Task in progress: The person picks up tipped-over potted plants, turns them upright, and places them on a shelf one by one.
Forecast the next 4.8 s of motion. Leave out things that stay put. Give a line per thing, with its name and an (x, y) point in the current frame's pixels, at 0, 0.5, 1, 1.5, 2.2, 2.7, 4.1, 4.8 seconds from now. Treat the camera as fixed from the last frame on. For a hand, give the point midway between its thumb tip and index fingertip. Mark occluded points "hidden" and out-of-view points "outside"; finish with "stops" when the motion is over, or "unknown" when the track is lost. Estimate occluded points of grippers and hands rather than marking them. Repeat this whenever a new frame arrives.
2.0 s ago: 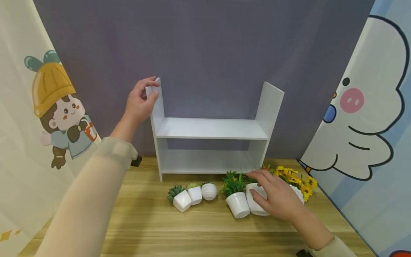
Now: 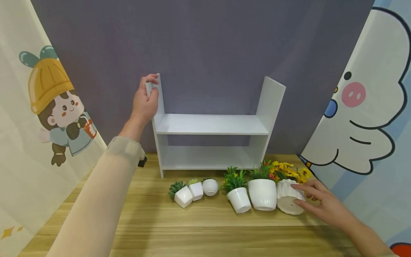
yellow flowers in ribbed white pot: (289, 186) (289, 186) (289, 186) (291, 186) (291, 186) (291, 185) (296, 184) (297, 183)
right hand: (298, 197) (299, 196) (302, 191) (301, 191) (300, 194) (299, 194) (304, 191) (305, 190)

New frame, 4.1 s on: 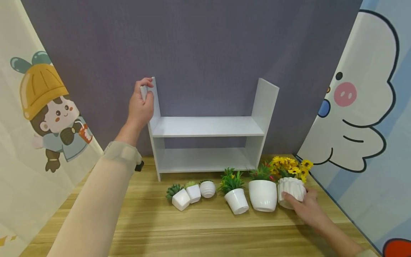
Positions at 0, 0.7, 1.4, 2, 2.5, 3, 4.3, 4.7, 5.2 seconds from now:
right hand: (300, 191) (301, 189) (304, 192) (306, 197) (303, 194) (301, 192) (294, 191) (289, 193) (289, 193)

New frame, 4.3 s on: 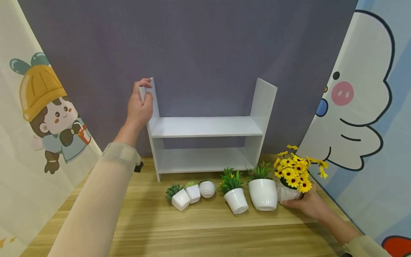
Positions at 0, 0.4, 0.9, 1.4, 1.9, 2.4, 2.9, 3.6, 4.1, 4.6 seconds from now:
yellow flowers in ribbed white pot: (291, 184) (291, 184) (290, 183) (290, 183) (290, 183) (290, 182) (299, 177) (289, 167) (274, 164) (254, 156)
right hand: (293, 190) (288, 192) (287, 192) (293, 193) (291, 192) (293, 190) (299, 184) (293, 174) (278, 171) (257, 165)

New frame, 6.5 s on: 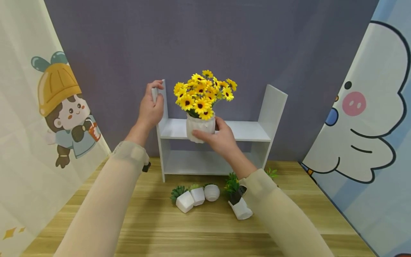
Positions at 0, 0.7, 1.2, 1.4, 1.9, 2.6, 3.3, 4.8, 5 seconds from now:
yellow flowers in ribbed white pot: (201, 116) (192, 110) (187, 111) stops
right hand: (201, 123) (192, 118) (189, 118) (188, 120) (188, 122) (190, 125) (190, 125) (249, 168) (258, 174)

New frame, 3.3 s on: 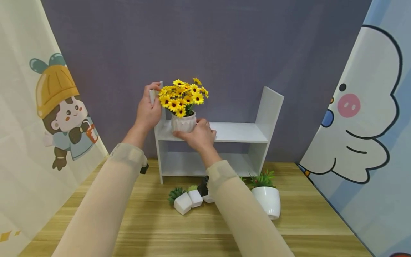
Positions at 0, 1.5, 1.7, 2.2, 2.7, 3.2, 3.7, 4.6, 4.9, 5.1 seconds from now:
right hand: (188, 126) (246, 169) (255, 175) (272, 187) (282, 198) (285, 203) (281, 202) (274, 200) stops

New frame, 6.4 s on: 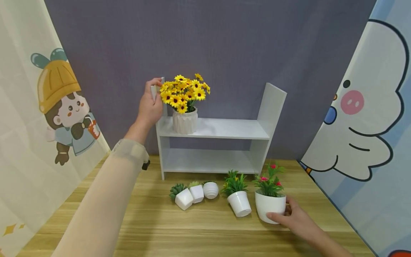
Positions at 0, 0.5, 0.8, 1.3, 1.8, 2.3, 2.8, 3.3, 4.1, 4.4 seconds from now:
pink flowers in round white pot: (270, 196) (269, 195) (269, 195) (268, 193) (267, 193) (268, 192) (267, 192) (268, 192) (267, 174) (263, 167)
right hand: (279, 206) (277, 204) (276, 202) (273, 202) (273, 202) (273, 201) (272, 200) (273, 199) (270, 185) (267, 177)

